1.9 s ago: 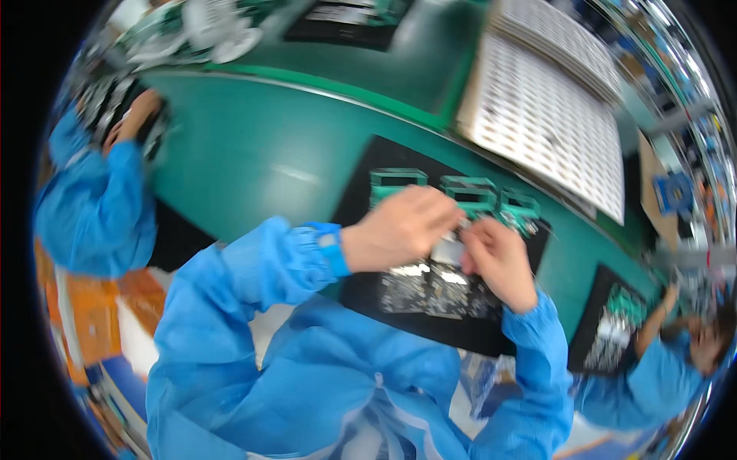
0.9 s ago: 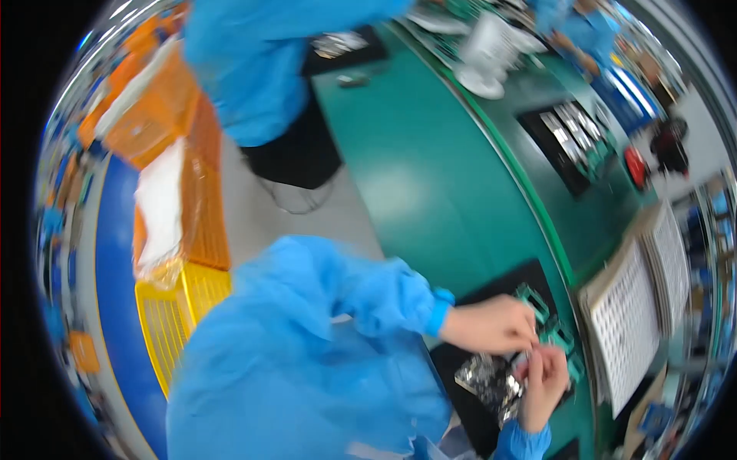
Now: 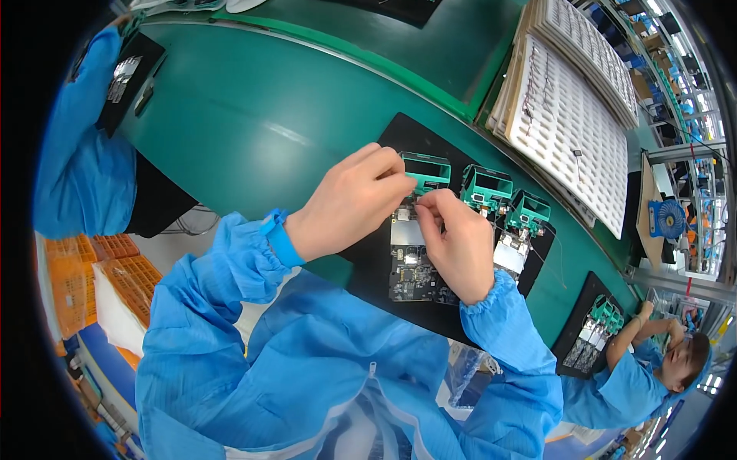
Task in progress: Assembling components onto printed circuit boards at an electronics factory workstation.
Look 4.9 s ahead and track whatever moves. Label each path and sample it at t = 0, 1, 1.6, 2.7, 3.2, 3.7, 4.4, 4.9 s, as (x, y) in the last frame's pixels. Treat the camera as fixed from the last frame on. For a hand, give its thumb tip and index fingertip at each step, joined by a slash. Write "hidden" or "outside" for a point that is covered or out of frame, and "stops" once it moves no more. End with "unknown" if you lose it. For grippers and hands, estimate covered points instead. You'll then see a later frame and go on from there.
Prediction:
black mat with three circuit boards: (449, 230) (449, 230) (449, 230) (449, 230) (449, 230) (449, 230) (449, 230) (471, 194)
left hand: (398, 195)/(408, 184) (383, 182)/(418, 170) (382, 178)/(416, 164) (387, 172)/(404, 163) (397, 165)/(399, 159) (397, 164)/(400, 158) (459, 266)/(472, 258) (409, 146)/(409, 120)
right hand: (423, 211)/(426, 208) (527, 210)/(530, 212) (519, 208)/(525, 203) (529, 199)/(533, 205) (467, 185)/(473, 190) (508, 188)/(509, 190) (510, 290)/(512, 289) (517, 350)/(523, 343)

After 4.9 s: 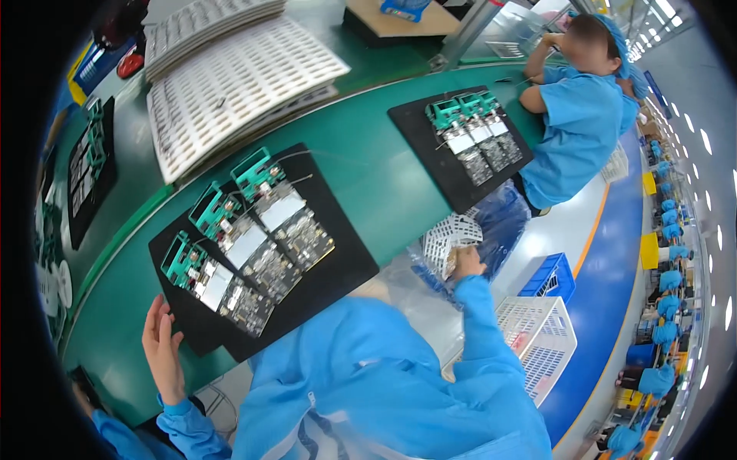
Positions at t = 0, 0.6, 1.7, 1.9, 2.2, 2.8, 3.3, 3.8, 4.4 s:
black mat with three circuit boards: (256, 247) (355, 189) (400, 155) (425, 148) (450, 164) stops
black mat with three circuit boards: (90, 167) (90, 167) (90, 167) (90, 167) (90, 167) (90, 167) (95, 212) (102, 206) (176, 340)
left hand: (163, 310)/(159, 291) (265, 260)/(239, 224) (324, 214)/(292, 185) (357, 201)/(320, 175) (411, 208)/(376, 177) (149, 296)/(153, 278) (90, 278)/(82, 289) (94, 263)/(99, 269) (239, 429)/(236, 416)
right hand: (463, 261)/(461, 251) (496, 190)/(487, 191) (465, 209)/(466, 204) (476, 211)/(474, 204) (509, 251)/(509, 243) (507, 268)/(510, 263) (339, 314)/(340, 310) (329, 310)/(331, 307) (246, 391)/(246, 377)

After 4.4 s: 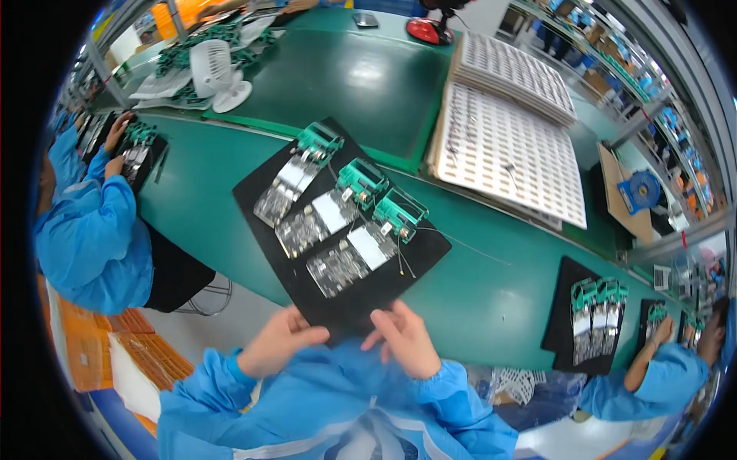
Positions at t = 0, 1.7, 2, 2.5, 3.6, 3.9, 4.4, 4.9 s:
black mat with three circuit boards: (336, 224) (446, 265) stops
small wired speaker component: (509, 168) (524, 225) (519, 238) (518, 229) (512, 233) (512, 230) hidden hidden
left hand: (324, 332)/(328, 321) (448, 215)/(467, 189) (515, 233)/(518, 227) (515, 225)/(519, 218) (500, 237)/(511, 228) (496, 234)/(507, 224) (479, 240)/(496, 223) (412, 181)/(427, 168)
right hand: (376, 316)/(375, 307) (531, 223)/(529, 224) (520, 247)/(518, 249) (520, 236)/(521, 236) (513, 240)/(512, 238) (513, 238)/(511, 235) (484, 134)/(488, 139) (458, 129)/(467, 136)

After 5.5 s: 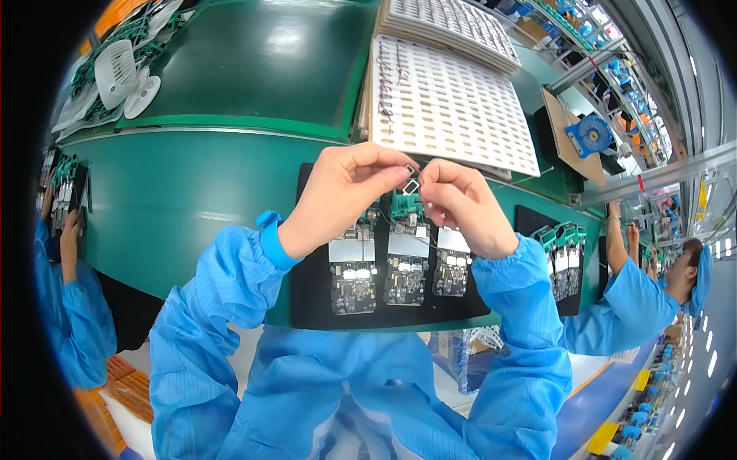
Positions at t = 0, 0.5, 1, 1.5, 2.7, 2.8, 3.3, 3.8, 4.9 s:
small wired speaker component: (411, 186) (409, 207) (411, 198) (414, 203) (407, 202) stops
left hand: (400, 175)/(412, 164) (412, 203)/(416, 196) (406, 213)/(421, 193) (403, 243)/(426, 209) (330, 215)/(354, 192) (329, 213)/(355, 191) (319, 213)/(354, 196) (323, 212)/(348, 197) (347, 207)/(352, 203)
right hand: (424, 190)/(422, 196) (425, 225)/(427, 225) (431, 221)/(432, 228) (445, 220)/(432, 232) (378, 228)/(379, 222) (420, 211)/(420, 206) (455, 202)/(460, 208) (416, 210)/(426, 215) (409, 241)/(414, 238)

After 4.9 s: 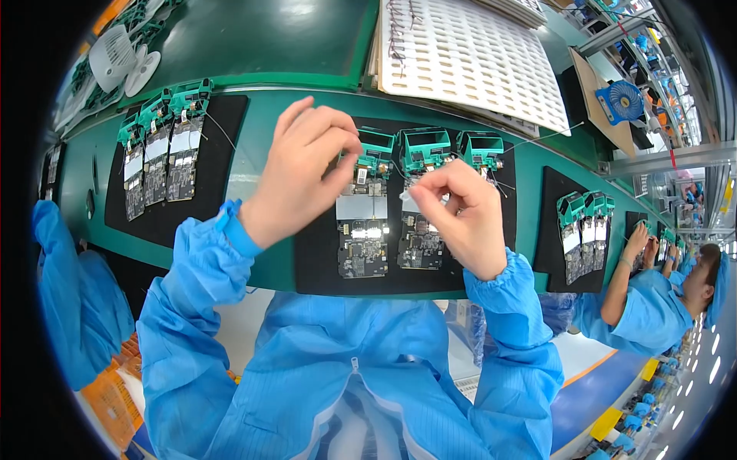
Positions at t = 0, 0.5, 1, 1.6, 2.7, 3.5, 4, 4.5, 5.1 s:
black mat with three circuit boards: (410, 207) (410, 207) (410, 207) (473, 174) (489, 207) (486, 223) (486, 223) (486, 223) (514, 194)
black mat with three circuit boards: (170, 164) (170, 164) (170, 164) (170, 164) (170, 164) (186, 191) (199, 193) (268, 199) (272, 185)
left hand: (345, 157)/(350, 152) (416, 205)/(436, 190) (316, 176)/(312, 148) (402, 180)/(396, 132) (402, 226)/(396, 172) (112, 207)/(110, 207) (112, 224)/(111, 215) (154, 203)/(153, 189) (153, 195)/(151, 177)
right hand: (416, 195)/(422, 192) (498, 224)/(505, 219) (513, 289)/(516, 293) (561, 285)/(560, 283) (525, 310)/(540, 296) (484, 332)/(479, 329) (339, 281)/(337, 271) (386, 251)/(388, 240) (408, 238)/(412, 231)

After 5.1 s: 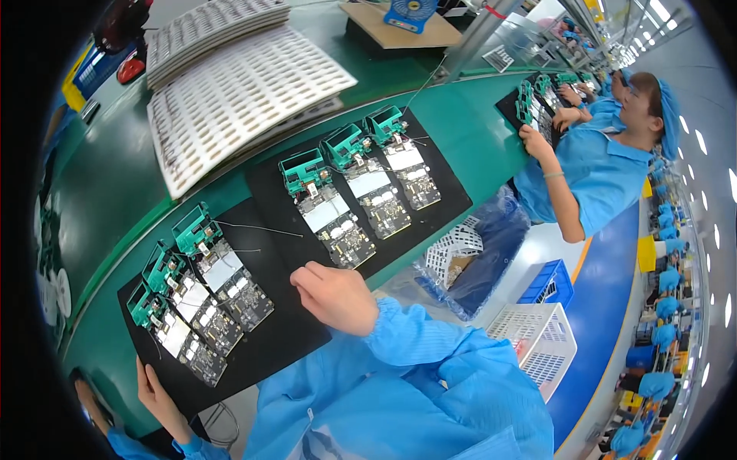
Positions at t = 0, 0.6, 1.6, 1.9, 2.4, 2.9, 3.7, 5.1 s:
black mat with three circuit boards: (363, 193) (310, 229) (271, 293) stops
black mat with three circuit boards: (213, 308) (222, 308) (228, 334) stops
small wired speaker component: hidden hidden hidden (107, 298) (107, 298) (107, 298) (107, 299) (141, 345)
left hand: (146, 367)/(137, 356) (157, 378)/(143, 356) (130, 392)/(117, 375) (107, 338)/(113, 326) (114, 328)/(122, 331) (116, 329)/(124, 331) (118, 333)/(127, 335) (127, 358)/(129, 350)
right hand: (303, 288)/(299, 283) (283, 305)/(281, 298) (95, 316)/(100, 312) (102, 315)/(99, 305) (106, 311)/(104, 309) (106, 315)/(102, 311) (102, 308)/(101, 306) (139, 353)/(136, 346)

